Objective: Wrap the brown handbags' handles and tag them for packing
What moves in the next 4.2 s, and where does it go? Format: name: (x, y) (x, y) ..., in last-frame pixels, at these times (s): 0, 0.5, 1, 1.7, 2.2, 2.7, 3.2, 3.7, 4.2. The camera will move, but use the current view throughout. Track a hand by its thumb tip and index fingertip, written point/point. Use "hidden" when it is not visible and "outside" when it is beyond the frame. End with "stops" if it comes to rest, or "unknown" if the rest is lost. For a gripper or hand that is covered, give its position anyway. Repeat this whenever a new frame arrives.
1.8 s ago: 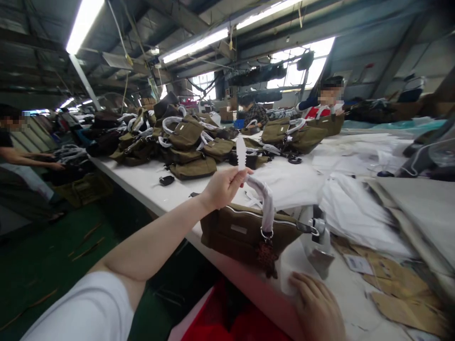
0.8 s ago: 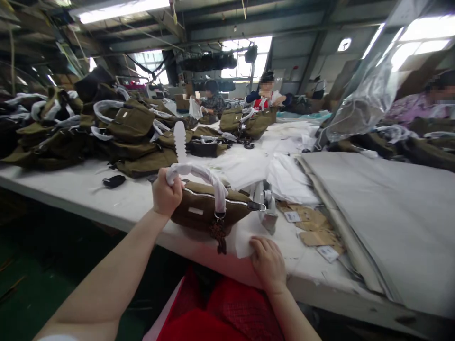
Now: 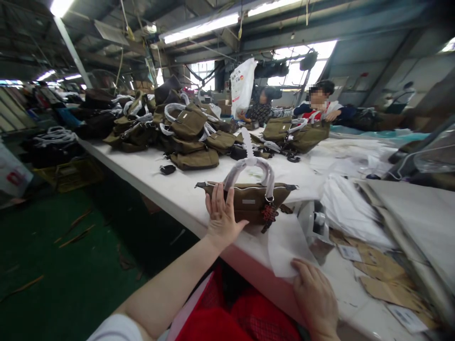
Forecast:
brown handbag with wrapped handles and charm: (249, 202) (249, 201) (246, 202) (249, 199) (242, 211) stops
left hand: (247, 219)/(231, 187) (240, 222)/(233, 195) (224, 217)/(234, 199) (242, 190)/(230, 175) (230, 188)/(223, 183) (232, 230)/(222, 209) (236, 315)/(243, 314) (264, 340)/(274, 307) (218, 269)/(221, 282)
right hand: (300, 276)/(293, 263) (301, 277)/(294, 264) (303, 276)/(294, 264) (305, 276)/(295, 266) (305, 277)/(295, 267) (324, 301)/(320, 286) (344, 324)/(338, 307) outside/(265, 340) (316, 322)/(302, 315)

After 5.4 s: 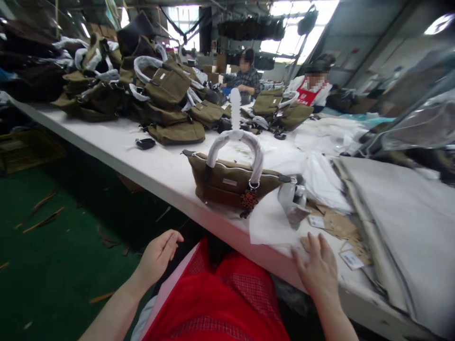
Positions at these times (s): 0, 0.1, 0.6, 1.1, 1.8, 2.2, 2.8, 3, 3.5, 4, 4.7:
brown handbag with wrapped handles and charm: (231, 183) (231, 183) (231, 183) (231, 183) (231, 183) (231, 183) (231, 183) (239, 176) (239, 179) (243, 184) (244, 184)
left hand: (178, 236)/(182, 242) (179, 236)/(183, 242) (185, 237)/(188, 243) (231, 258)/(230, 274) (228, 249)/(229, 265) (243, 251)/(235, 268) (252, 190)/(250, 187) (266, 201)/(254, 191) (245, 180)/(252, 170) (254, 174)/(252, 172) (283, 185)/(285, 175)
right hand: (297, 248)/(311, 234) (299, 246)/(310, 233) (344, 229)/(347, 225) (259, 259)/(252, 239) unknown

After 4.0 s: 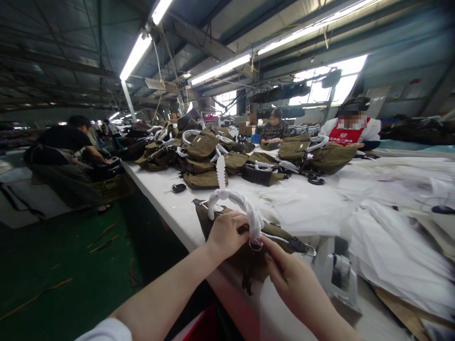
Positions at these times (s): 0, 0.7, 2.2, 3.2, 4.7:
left hand: (251, 232)/(250, 230) (278, 255)/(281, 241) (277, 239)/(274, 238) (269, 264)/(268, 249) (255, 251)/(255, 256)
right hand: (269, 256)/(257, 237) (282, 249)/(269, 233) (277, 249)/(269, 257) (299, 279)/(306, 293) (289, 264)/(278, 261)

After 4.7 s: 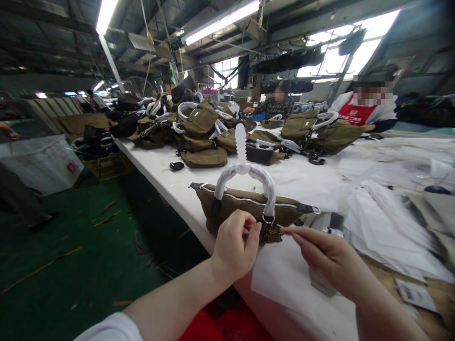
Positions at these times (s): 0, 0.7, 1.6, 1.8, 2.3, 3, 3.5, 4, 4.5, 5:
left hand: (258, 226)/(257, 230) (268, 244)/(266, 240) (269, 245)/(272, 239) (266, 241)/(271, 243) (270, 241)/(262, 248) (268, 236)/(263, 250) (261, 217)/(259, 229) (262, 228)/(265, 231) (257, 226)/(264, 234) (260, 232)/(265, 236)
right hand: (291, 238)/(279, 234) (284, 243)/(273, 240) (282, 246)/(281, 260) (279, 244)/(278, 258) (276, 246)/(279, 255) (274, 248)/(269, 250) (264, 240)/(269, 252) (266, 238)/(270, 249) (264, 242)/(269, 254) (264, 242)/(269, 253)

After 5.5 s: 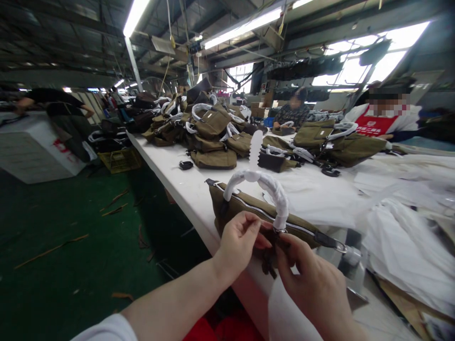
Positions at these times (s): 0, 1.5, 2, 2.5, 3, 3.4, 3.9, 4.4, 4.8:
brown handbag with wrapped handles and charm: (256, 218) (253, 221) (254, 221) (253, 221) (254, 220) (260, 229) (257, 230) (260, 234) (259, 235)
left hand: (262, 218)/(261, 224) (270, 247)/(273, 245) (272, 247)/(273, 239) (276, 250)/(279, 245) (270, 231)/(275, 233) (289, 230)/(284, 231) (288, 242)/(289, 248) (292, 253)/(293, 259) (291, 256)/(293, 263)
right hand: (283, 250)/(283, 238) (280, 247)/(281, 256) (280, 247)/(280, 251) (281, 244)/(279, 251) (295, 244)/(294, 254) (303, 235)/(291, 249) (310, 243)/(300, 261) (294, 256)/(292, 277) (294, 258)/(303, 285)

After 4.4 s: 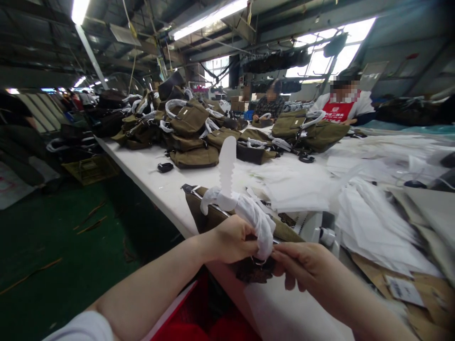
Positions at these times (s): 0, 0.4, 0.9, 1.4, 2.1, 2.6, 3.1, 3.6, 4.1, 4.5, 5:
brown handbag with wrapped handles and charm: (238, 234) (238, 234) (238, 236) (234, 225) (230, 225) stops
white wrapping sheet: (281, 311) (281, 311) (281, 311) (281, 311) (281, 311) (281, 311) (196, 308) (167, 280) (200, 305) (230, 332) (232, 313)
left hand: (269, 250)/(271, 256) (268, 252)/(271, 260) (267, 255)/(266, 262) (265, 234)/(269, 241) (209, 248)/(212, 256) (239, 324)/(228, 321) (201, 276)/(198, 267) (183, 266)/(182, 261) (218, 275)/(225, 267) (252, 272)/(268, 282) (256, 248)/(263, 262)
right hand: (271, 253)/(271, 274) (272, 254)/(282, 280) (271, 259)/(286, 290) (283, 248)/(277, 245) (300, 252)/(307, 235) outside (268, 292)/(285, 279) (254, 257)/(280, 237) (260, 276)/(272, 249) (267, 281)/(274, 266) (249, 291)/(240, 284)

